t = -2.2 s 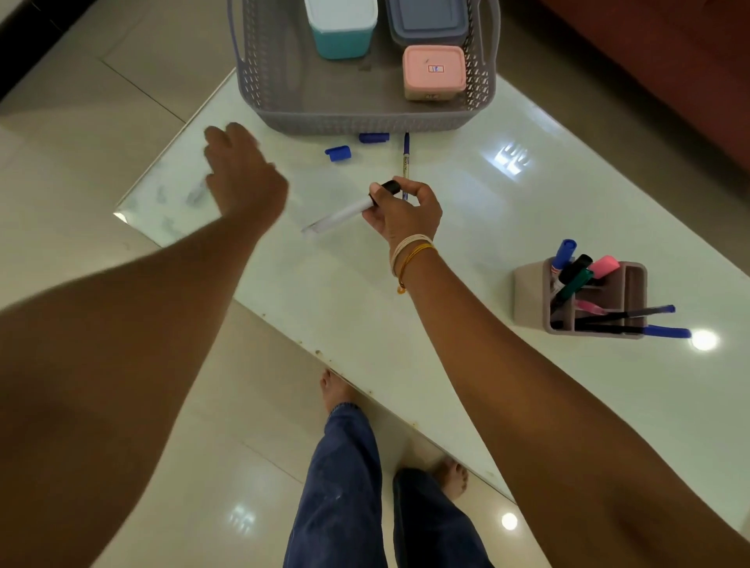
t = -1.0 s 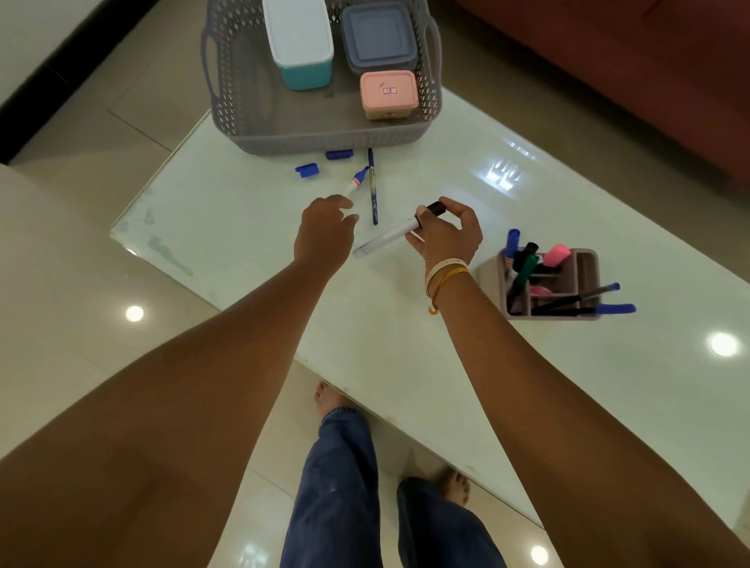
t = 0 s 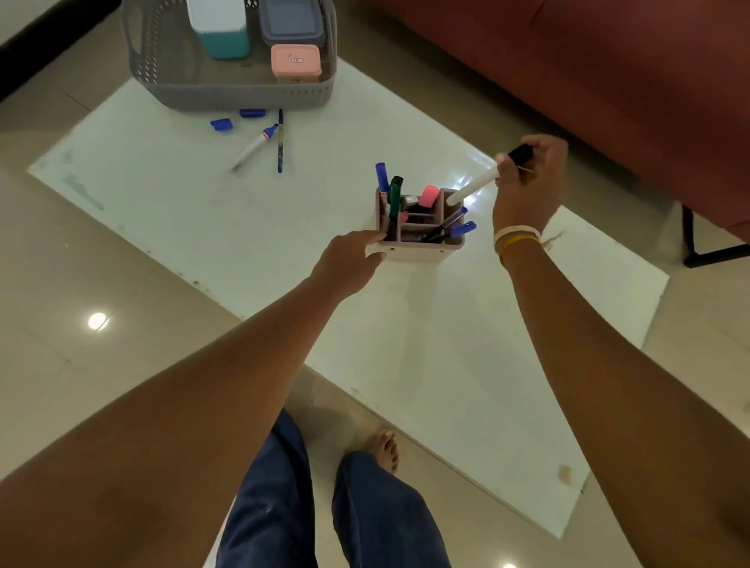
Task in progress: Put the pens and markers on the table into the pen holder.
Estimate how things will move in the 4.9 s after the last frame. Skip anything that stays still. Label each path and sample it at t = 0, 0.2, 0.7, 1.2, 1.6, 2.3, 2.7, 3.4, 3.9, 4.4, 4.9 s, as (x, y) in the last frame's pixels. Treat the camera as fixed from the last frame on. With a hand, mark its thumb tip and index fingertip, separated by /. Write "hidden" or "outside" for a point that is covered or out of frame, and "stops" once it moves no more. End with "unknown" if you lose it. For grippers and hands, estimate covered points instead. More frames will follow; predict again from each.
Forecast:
white marker with black cap: (489, 176) (460, 190) stops
white marker with blue tip: (254, 148) (254, 148) (254, 148) (250, 147) (220, 153) (201, 151) (235, 161) (256, 159) (274, 164) (321, 167) (470, 171)
blue marker cap: (221, 124) (221, 124) (221, 124) (221, 124) (221, 124) (242, 129) (248, 131) (285, 151) (288, 147) (333, 153) (510, 141)
left hand: (380, 250)/(381, 230) (377, 245)/(381, 231) (314, 219)/(333, 222) (184, 144)/(204, 144) (208, 134)/(211, 141) (193, 139)/(214, 160) (226, 150)/(246, 166) (245, 151)/(267, 167) (264, 153)/(281, 171) (318, 159)/(313, 167) (378, 186)/(374, 207)
right hand: (499, 158)/(512, 146) (466, 173)/(468, 168) (446, 122)/(431, 119) (239, 130)/(265, 140) (210, 149)/(227, 159) (240, 118)/(234, 124) (248, 123)/(248, 127) (276, 153)/(281, 145) (285, 144)/(291, 136) (342, 146)/(335, 141) (498, 146)/(510, 127)

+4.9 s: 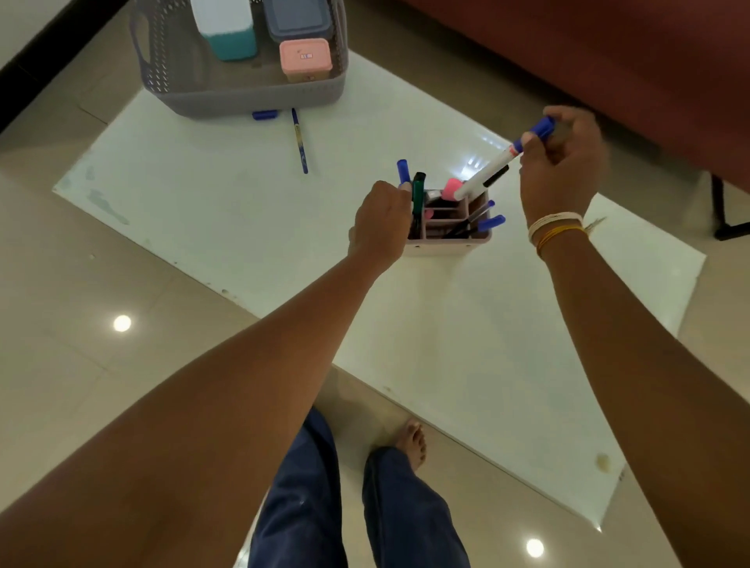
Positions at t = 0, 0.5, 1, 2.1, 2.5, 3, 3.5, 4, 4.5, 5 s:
white marker with blue tip: (498, 163) (478, 194) stops
blue marker cap: (541, 129) (488, 185) (496, 185) stops
thin blue ballpoint pen: (299, 141) (299, 141) (299, 141) (310, 148) (311, 149) (310, 175) (324, 204) (355, 225) (400, 259) (466, 226)
slim blue pen cap: (265, 114) (265, 114) (265, 114) (259, 114) (253, 120) (258, 156) (289, 170) (315, 194) (377, 240) (488, 203)
left hand: (403, 184)/(399, 206) (393, 205)/(391, 223) (306, 166)/(311, 184) (275, 101)/(252, 113) (270, 116)/(249, 117) (274, 154)/(269, 150) (291, 169)/(298, 162) (318, 190)/(320, 180) (376, 233)/(384, 227) (394, 205)/(401, 201)
right hand: (529, 135)/(541, 114) (502, 169)/(495, 166) (349, 106)/(348, 112) (304, 156)/(312, 155) (303, 157)/(313, 157) (316, 187)/(313, 186) (337, 219)/(333, 218) (374, 244)/(369, 242) (411, 265)/(413, 270) (463, 230)/(468, 225)

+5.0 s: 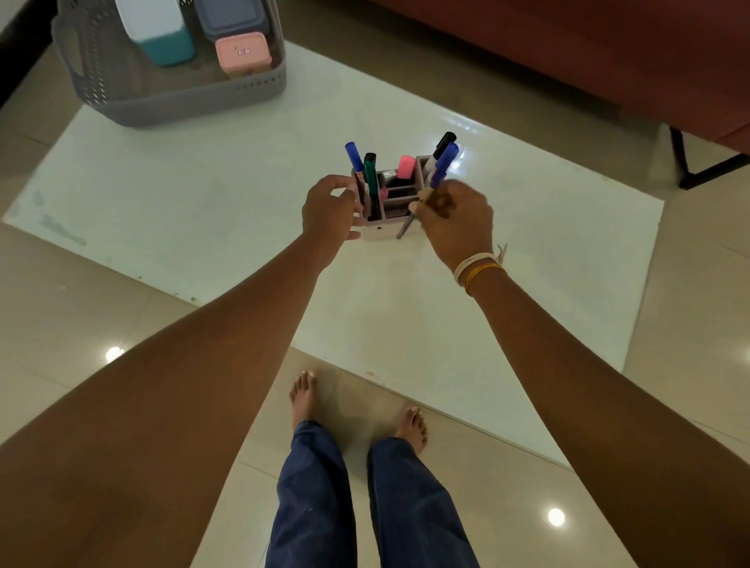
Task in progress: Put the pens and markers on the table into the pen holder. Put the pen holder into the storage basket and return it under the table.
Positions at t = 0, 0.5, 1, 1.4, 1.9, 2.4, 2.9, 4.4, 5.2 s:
white marker with black cap: (438, 151) (438, 151) (438, 151) (418, 141) (368, 119) hidden hidden hidden hidden
white marker with blue tip: (438, 171) (438, 171) (438, 171) (421, 160) (378, 135) hidden hidden hidden hidden
blue marker cap: (449, 155) (449, 155) (449, 155) (430, 144) (383, 119) hidden hidden hidden hidden
thin blue ballpoint pen: (422, 199) (405, 199) (392, 197) (393, 205) (372, 189) (310, 106) hidden hidden hidden
slim blue pen cap: (439, 173) (407, 192) (394, 193) hidden hidden hidden hidden hidden hidden
pinkish-beige pen holder: (391, 199) (391, 199) (400, 196) (389, 188) (362, 176) (289, 94) (138, 15) (176, 93) (202, 258)
gray perforated storage basket: (172, 52) (172, 52) (172, 52) (172, 52) (172, 52) (172, 52) (172, 52) (187, 61) (177, 221)
left hand: (348, 188)/(355, 183) (350, 203)/(356, 197) (363, 203)/(344, 198) (370, 213)/(347, 177) (351, 209)/(348, 205) (262, 122)/(263, 120) (87, 13)/(98, 20) (98, 116)/(101, 107) (91, 297)/(108, 278)
right hand: (418, 203)/(423, 198) (409, 204)/(404, 202) (413, 220)/(416, 234) (403, 201)/(390, 213) (380, 186)/(374, 199) (312, 104)/(311, 119) (150, 37)/(149, 37) (184, 126)/(191, 126) (218, 281)/(225, 272)

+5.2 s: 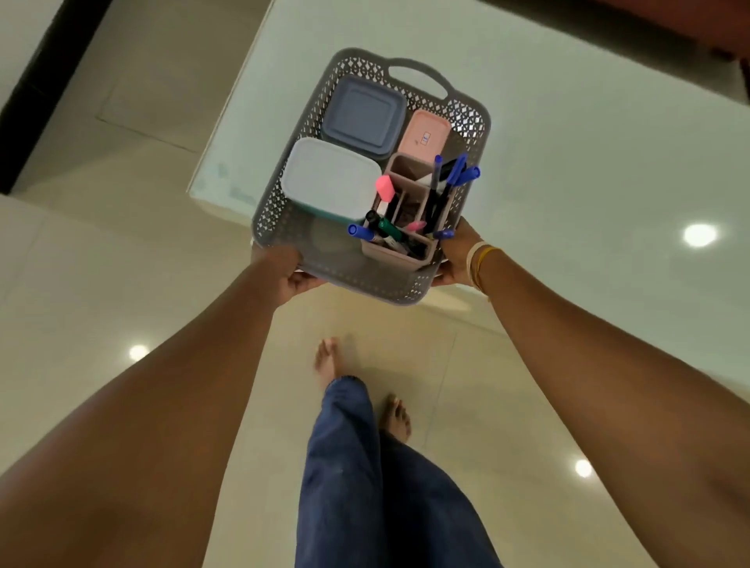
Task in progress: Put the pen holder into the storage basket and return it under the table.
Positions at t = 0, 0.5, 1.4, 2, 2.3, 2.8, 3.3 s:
pinkish-beige pen holder: (410, 213) (365, 316) (319, 408) (363, 291) (376, 256) (387, 244) (386, 239)
gray perforated storage basket: (371, 178) (331, 271) (285, 382) (337, 277) (349, 244) (361, 236) (360, 235)
left hand: (307, 260)/(308, 242) (254, 364)/(255, 331) (229, 457)/(234, 427) (297, 316)/(299, 298) (319, 274)/(314, 262) (338, 250)/(333, 261) (336, 244)/(329, 252)
right hand: (429, 236)/(424, 228) (374, 344)/(375, 330) (334, 433)/(333, 420) (381, 301)/(374, 304) (389, 263)/(386, 266) (401, 255)/(402, 250) (410, 250)/(402, 248)

